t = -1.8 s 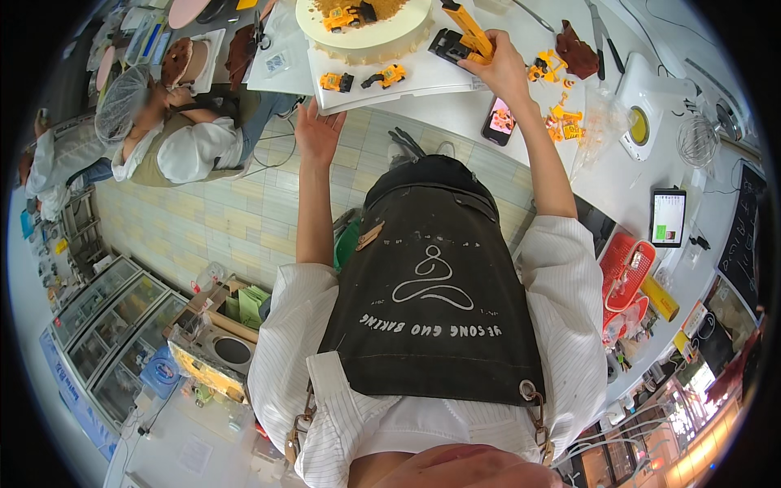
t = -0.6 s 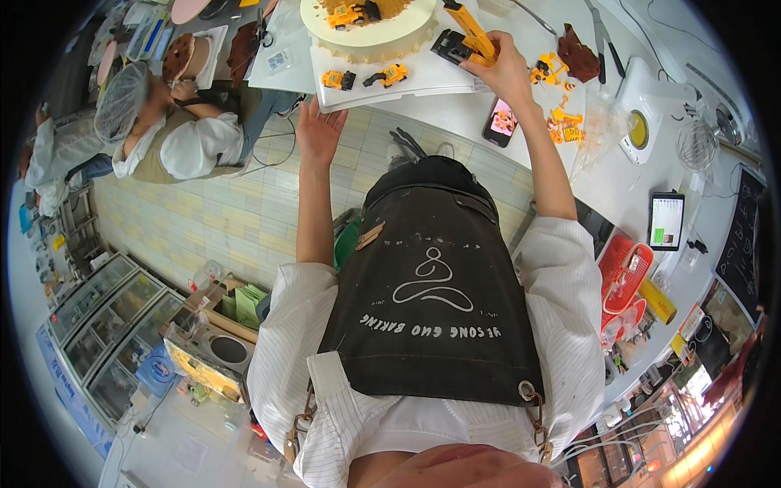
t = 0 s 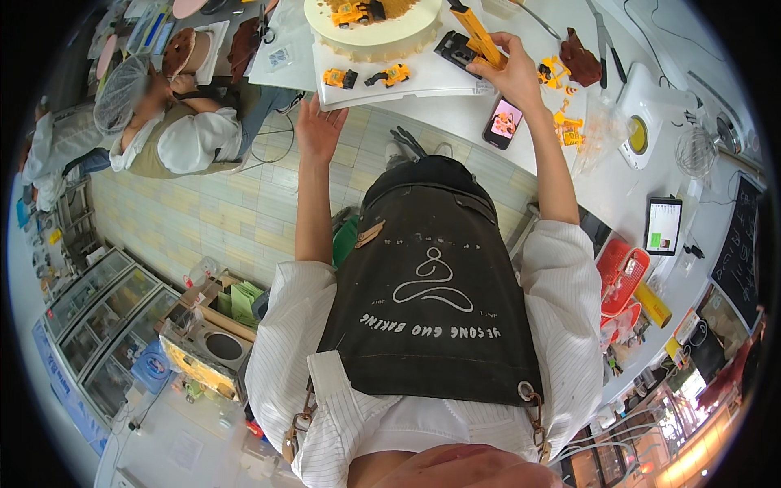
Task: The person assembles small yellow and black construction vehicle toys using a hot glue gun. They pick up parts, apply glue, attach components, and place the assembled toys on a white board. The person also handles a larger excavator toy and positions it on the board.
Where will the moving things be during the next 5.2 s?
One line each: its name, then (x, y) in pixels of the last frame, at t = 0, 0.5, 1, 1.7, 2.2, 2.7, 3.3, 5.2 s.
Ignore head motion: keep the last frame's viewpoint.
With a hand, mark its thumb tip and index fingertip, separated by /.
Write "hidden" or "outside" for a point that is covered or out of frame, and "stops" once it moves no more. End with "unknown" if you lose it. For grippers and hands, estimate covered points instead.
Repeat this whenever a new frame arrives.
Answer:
large yellow and black toy crane: (476, 48) (473, 48) (474, 48) (476, 47) (560, 95) (582, 160) (556, 234) (442, 281)
left hand: (301, 100)/(324, 90) (301, 100)/(324, 90) (302, 100)/(325, 90) (303, 102)/(326, 92) (303, 160)/(308, 152) (543, 143)/(552, 114) (557, 224)/(569, 196) (424, 296)/(414, 298)
right hand: (469, 65)/(496, 37) (467, 67)/(493, 40) (467, 67)/(493, 38) (469, 64)/(493, 39) (573, 115)/(584, 97) (605, 198)/(598, 153) (514, 264)/(544, 204) (492, 275)/(502, 258)

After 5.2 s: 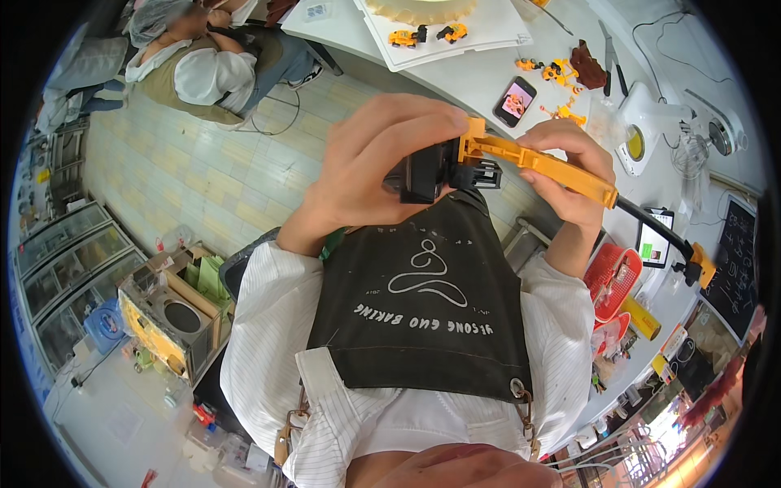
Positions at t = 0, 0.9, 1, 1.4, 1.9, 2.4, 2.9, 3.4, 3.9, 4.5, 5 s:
large yellow and black toy crane: (473, 154) (477, 138) (476, 139) (483, 143) (486, 160) (482, 174) (486, 179) (486, 174) (487, 172) (470, 170) (454, 152)
left hand: (449, 176)/(457, 121) (438, 175)/(429, 156) (435, 178)/(427, 161) (435, 187)/(440, 184) (440, 205)/(444, 209) (460, 191)/(472, 156) (462, 205)/(475, 179) (466, 198)/(479, 173) (463, 193)/(477, 154) (457, 199)/(463, 129) (439, 185)/(442, 120)
right hand: (520, 173)/(534, 143) (519, 188)/(549, 167) (516, 190)/(547, 169) (503, 184)/(524, 155) (510, 181)/(520, 178) (502, 190)/(513, 186) (511, 209)/(524, 202) (506, 209)/(519, 196) (506, 194)/(519, 183) (537, 221)/(520, 158) (536, 187)/(548, 145)

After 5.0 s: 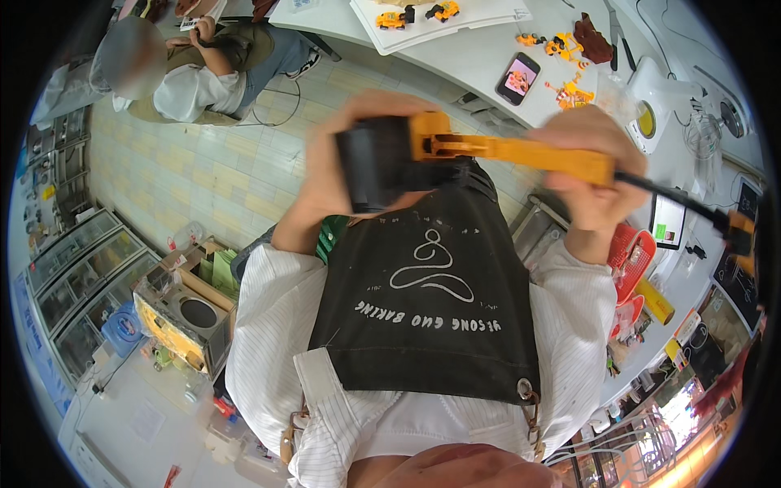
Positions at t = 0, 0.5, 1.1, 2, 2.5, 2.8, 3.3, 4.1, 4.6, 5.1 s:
large yellow and black toy crane: (439, 149) (434, 157) (430, 153) (433, 146) (419, 140) (385, 144) (399, 154) (422, 160) (434, 162) (442, 161)
left hand: (428, 182)/(424, 114) (431, 184)/(420, 114) (429, 183)/(409, 113) (422, 171)/(403, 108) (406, 172)/(384, 112) (377, 190)/(351, 128) (376, 194)/(356, 132) (397, 193)/(391, 131) (412, 192)/(411, 122) (425, 187)/(432, 120)
right hand: (531, 184)/(545, 136) (535, 189)/(552, 138) (551, 172)/(558, 125) (548, 158)/(554, 118) (465, 180)/(466, 142) (488, 188)/(500, 144) (448, 225)/(450, 156) (449, 178)/(457, 162) (463, 188)/(450, 157) (464, 200)/(449, 158)

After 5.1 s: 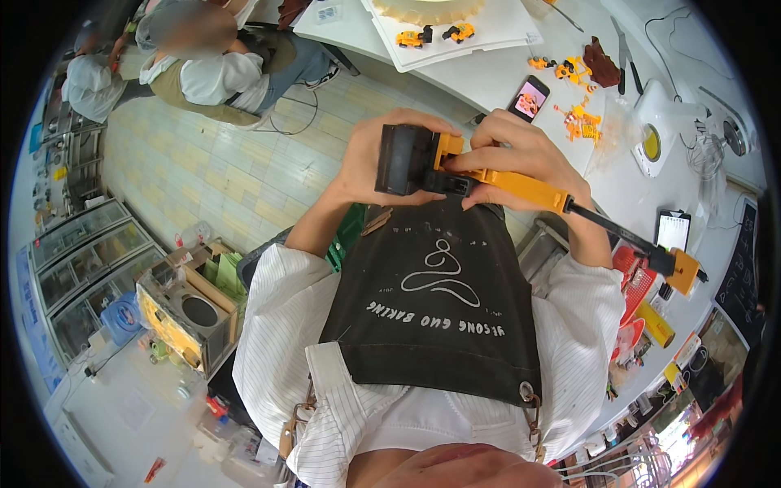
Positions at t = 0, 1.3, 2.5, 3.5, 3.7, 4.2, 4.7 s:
large yellow and black toy crane: (454, 168) (338, 72) (297, 91) (323, 87) (312, 93) (288, 100) (319, 89)
left hand: (437, 193)/(447, 130) (330, 115)/(333, 53) (301, 116)/(258, 77) (330, 110)/(291, 76) (318, 118)/(274, 81) (281, 127)/(269, 77) (345, 114)/(311, 82)
right hand: (472, 207)/(461, 166) (488, 150)/(488, 122) (466, 161)/(461, 147) (453, 165)/(447, 151) stops

